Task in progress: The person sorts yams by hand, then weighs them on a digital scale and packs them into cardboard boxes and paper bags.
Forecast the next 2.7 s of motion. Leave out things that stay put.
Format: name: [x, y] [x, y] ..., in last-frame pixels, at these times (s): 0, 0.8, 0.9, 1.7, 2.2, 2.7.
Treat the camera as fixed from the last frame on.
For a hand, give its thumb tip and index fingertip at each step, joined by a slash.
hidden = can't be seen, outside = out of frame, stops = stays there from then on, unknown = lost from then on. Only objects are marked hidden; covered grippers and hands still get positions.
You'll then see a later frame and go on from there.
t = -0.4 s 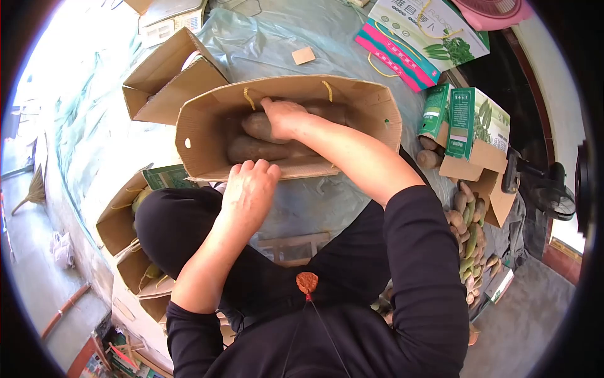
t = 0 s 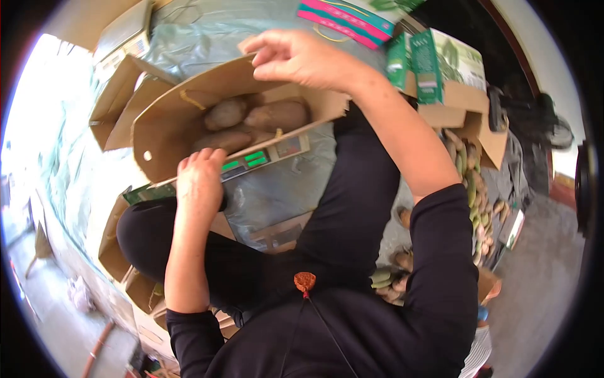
brown cardboard box with yellow handles: [236, 121] [248, 115] [248, 114] [244, 114] [245, 115] [253, 110]
long green yam: hidden [386, 277] [386, 277] [378, 277] [379, 267] [392, 242]
left hand: [213, 168]/[221, 160] [223, 162]/[229, 139] [222, 160]/[227, 138] [221, 157]/[216, 138] [223, 159]/[219, 141] [226, 166]/[228, 147]
right hand: [260, 76]/[251, 57] [362, 249]/[363, 245] [367, 256]/[367, 254] [368, 276]/[365, 279] [365, 261]/[364, 265] [381, 242]/[378, 241]

